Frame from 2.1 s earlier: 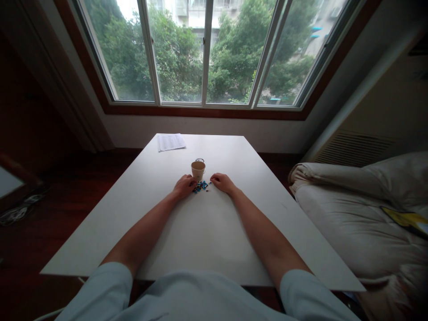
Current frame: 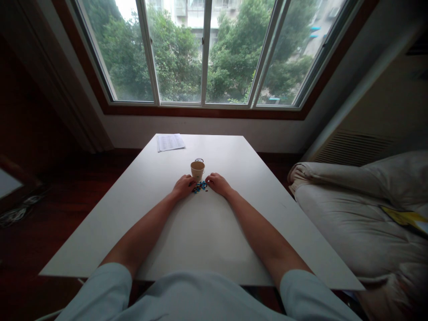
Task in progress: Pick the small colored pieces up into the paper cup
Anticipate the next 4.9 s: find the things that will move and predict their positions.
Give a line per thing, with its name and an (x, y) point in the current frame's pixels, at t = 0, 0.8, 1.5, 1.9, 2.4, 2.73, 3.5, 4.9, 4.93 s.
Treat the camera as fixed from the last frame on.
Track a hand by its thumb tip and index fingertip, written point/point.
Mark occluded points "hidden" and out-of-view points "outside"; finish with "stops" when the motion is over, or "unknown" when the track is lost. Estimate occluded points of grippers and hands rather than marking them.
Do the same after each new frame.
small colored piece: (207, 182) (208, 180) (201, 167) hidden hidden hidden hidden hidden hidden
right hand: (209, 182)/(206, 183) (209, 179)/(208, 181) (201, 167)/(199, 169) (197, 167)/(196, 170) (198, 169)/(197, 170) (199, 168)/(198, 169) (214, 181)/(217, 181) (209, 179)/(209, 179) (209, 179)/(209, 179)

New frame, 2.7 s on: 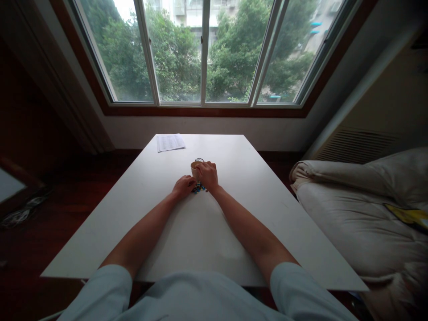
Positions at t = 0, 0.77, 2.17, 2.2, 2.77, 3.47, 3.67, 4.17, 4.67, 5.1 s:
right hand: (198, 168)/(196, 169) (213, 181)/(216, 181) (209, 179)/(208, 179) stops

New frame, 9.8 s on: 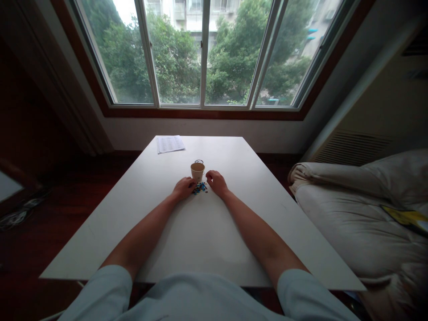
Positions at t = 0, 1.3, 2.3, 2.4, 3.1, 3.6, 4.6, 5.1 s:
right hand: (211, 179)/(207, 179) (199, 179)/(195, 171) (212, 176)/(212, 173) (211, 178)/(212, 176) (208, 180)/(208, 177) (205, 181)/(205, 181) (207, 181)/(205, 182) (207, 183)/(206, 182)

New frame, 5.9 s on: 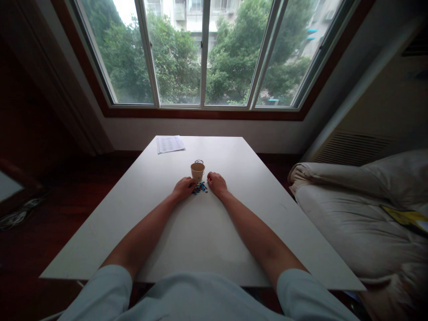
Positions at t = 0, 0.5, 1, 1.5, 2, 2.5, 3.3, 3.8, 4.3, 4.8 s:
right hand: (210, 180)/(208, 179) (211, 179)/(207, 178) (209, 178)/(206, 178) (208, 176)/(203, 170) (202, 176)/(199, 168) (201, 177)/(198, 168) (199, 179)/(197, 169) (210, 176)/(206, 174) (206, 182)/(204, 181) (208, 180)/(206, 181)

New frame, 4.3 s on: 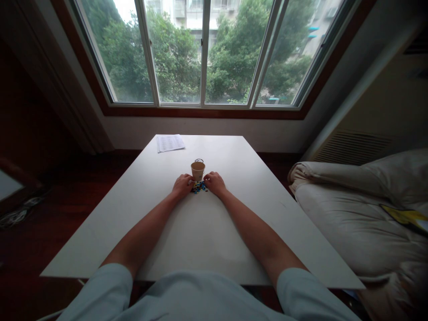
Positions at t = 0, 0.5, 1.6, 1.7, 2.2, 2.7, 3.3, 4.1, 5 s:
small colored piece: hidden hidden hidden hidden (205, 182) (207, 173) (206, 172) hidden hidden
right hand: (206, 181)/(204, 180) (208, 179)/(206, 180) (206, 180)/(204, 181) (206, 180)/(205, 181) (206, 180)/(206, 181) (211, 174)/(207, 174) (210, 174)/(206, 174) (210, 172)/(206, 167) (203, 176)/(198, 169)

